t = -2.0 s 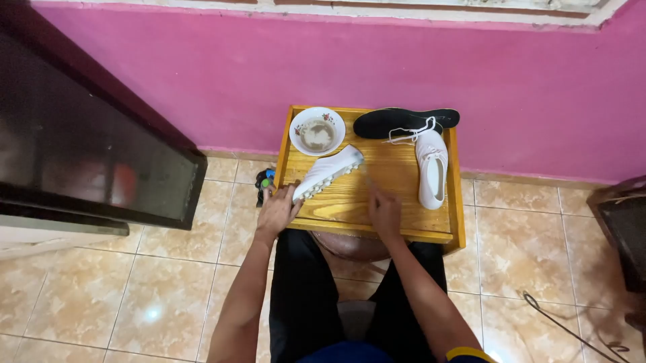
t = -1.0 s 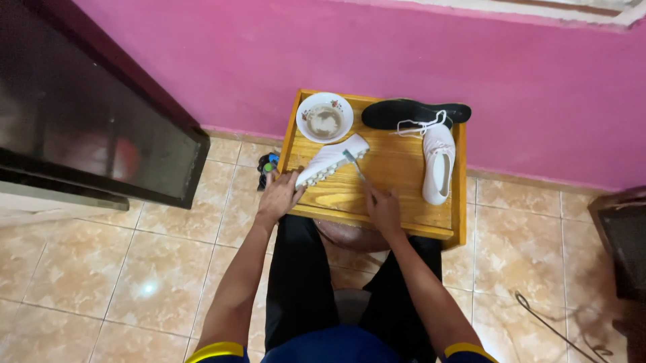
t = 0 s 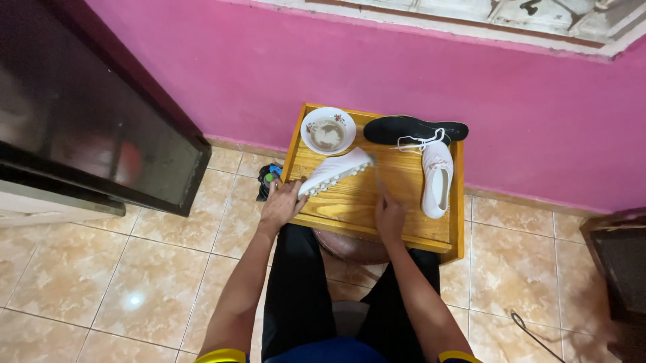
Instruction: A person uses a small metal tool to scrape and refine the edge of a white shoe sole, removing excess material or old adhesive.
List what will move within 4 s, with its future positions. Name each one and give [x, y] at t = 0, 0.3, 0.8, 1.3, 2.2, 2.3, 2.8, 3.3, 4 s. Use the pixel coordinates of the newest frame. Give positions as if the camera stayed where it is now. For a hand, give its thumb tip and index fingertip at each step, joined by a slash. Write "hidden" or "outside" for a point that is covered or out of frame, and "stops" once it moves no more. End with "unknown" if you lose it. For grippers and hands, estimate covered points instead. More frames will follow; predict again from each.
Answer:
small thin brush-like tool: [378, 176] [359, 180] [345, 188] [317, 203] [308, 210] [317, 208] [330, 199] [334, 196] [309, 210]
right hand: [381, 195]/[379, 191] [369, 202]/[368, 205] [353, 215]/[351, 211] [322, 222]/[322, 211] [318, 233]/[317, 229] [324, 228]/[322, 226] [336, 221]/[335, 215] [339, 217]/[340, 210] [319, 230]/[318, 225]

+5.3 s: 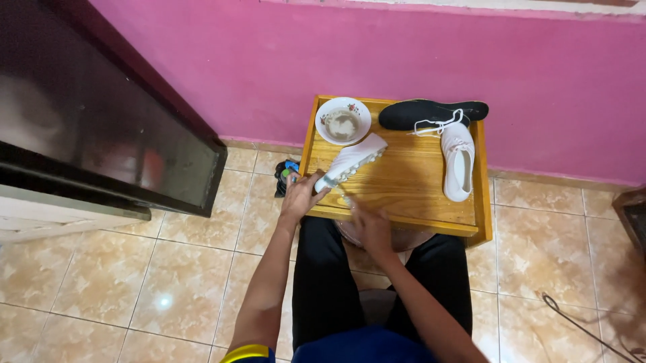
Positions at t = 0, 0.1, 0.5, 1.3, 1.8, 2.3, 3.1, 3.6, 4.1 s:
small thin brush-like tool: [341, 192] [349, 186] [334, 200] [355, 182] [345, 187] [350, 185] [353, 182] [342, 191] [361, 181]
right hand: [351, 214]/[351, 214] [357, 213]/[357, 211] [346, 222]/[347, 223] [362, 205]/[361, 200] [349, 215]/[350, 208] [356, 211]/[356, 206] [358, 211]/[359, 206] [350, 213]/[350, 207] [370, 204]/[369, 199]

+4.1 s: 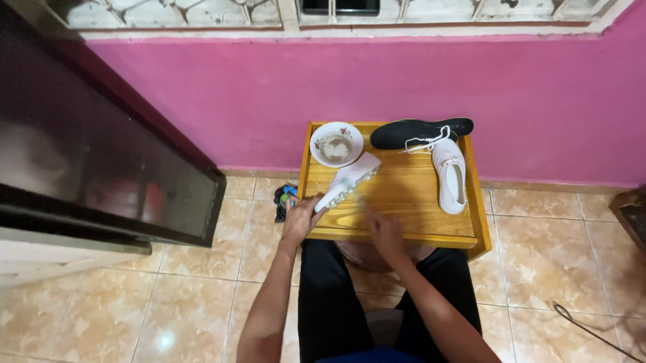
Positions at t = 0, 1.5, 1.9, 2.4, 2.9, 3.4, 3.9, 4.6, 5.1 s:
white shoe with knobbly sole: [348, 178] [370, 200] stops
small thin brush-like tool: [358, 200] [380, 217] [370, 227] [368, 220] [369, 223] [347, 243] [348, 240] [396, 208] [402, 206]
left hand: [328, 211]/[324, 204] [345, 229]/[343, 212] stops
right hand: [369, 222]/[367, 217] [384, 249]/[380, 235] [377, 254]/[373, 238] [376, 252]/[371, 235] [372, 254]/[367, 234] [365, 265]/[356, 243] [364, 263]/[357, 245] [401, 232]/[396, 228] [415, 231]/[413, 215]

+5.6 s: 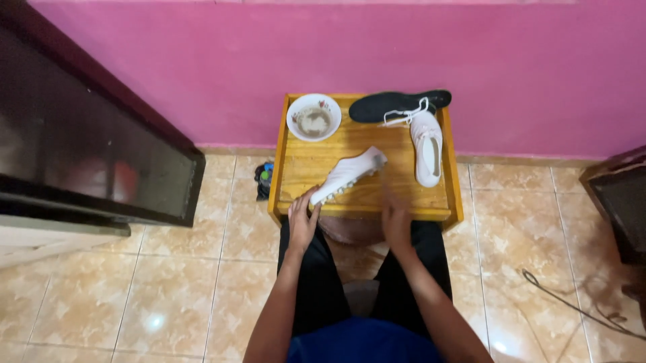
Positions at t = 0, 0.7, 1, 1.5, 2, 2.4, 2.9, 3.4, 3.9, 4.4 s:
small thin brush-like tool: [383, 175] [340, 208] [326, 217] [357, 182] [340, 202] [332, 200] [345, 194] [322, 217] [328, 217] [346, 194]
right hand: [382, 199]/[380, 188] [348, 227]/[341, 209] [342, 235]/[335, 222] [358, 218]/[354, 209] [351, 226]/[345, 208] [347, 228]/[340, 207] [353, 224]/[349, 211] [340, 239]/[333, 218] [345, 234]/[337, 216] [357, 222]/[355, 205]

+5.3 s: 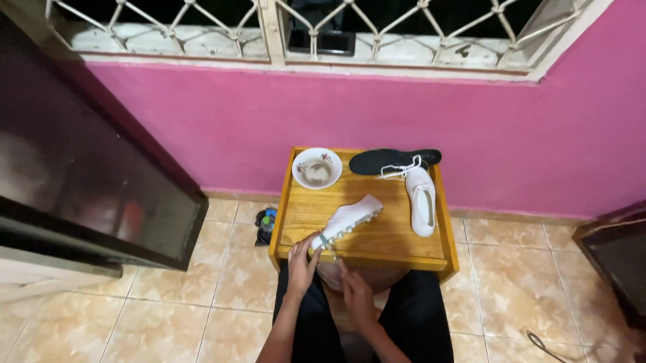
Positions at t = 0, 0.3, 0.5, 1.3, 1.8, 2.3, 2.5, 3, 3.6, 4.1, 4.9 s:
small thin brush-like tool: [332, 252] [336, 257] [335, 251] [365, 237] [362, 236] [367, 240] [351, 240] [375, 219] [372, 220] [381, 219] [374, 225]
right hand: [344, 280]/[341, 262] [349, 282]/[340, 262] [353, 274]/[347, 254] [374, 264]/[374, 247] [368, 259]/[366, 250] [368, 251]/[366, 243] [360, 253]/[359, 246] [380, 238]/[376, 229] [383, 234]/[379, 225] [386, 234]/[381, 222] [375, 245]/[373, 232]

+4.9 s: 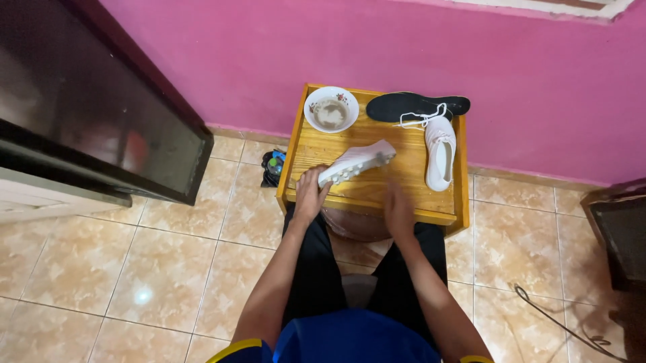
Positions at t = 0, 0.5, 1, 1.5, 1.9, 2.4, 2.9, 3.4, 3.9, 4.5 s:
small thin brush-like tool: [387, 172] [373, 173] [344, 191] [332, 192] [338, 195] [353, 183] [350, 183] [352, 181] [371, 166] [400, 152]
right hand: [385, 193]/[384, 180] [370, 197]/[368, 187] [346, 208]/[344, 204] [340, 208]/[337, 200] [346, 206]/[343, 199] [355, 202]/[351, 194] [355, 201]/[352, 189] [354, 201]/[351, 190] [372, 193]/[372, 184] [400, 174]/[397, 160]

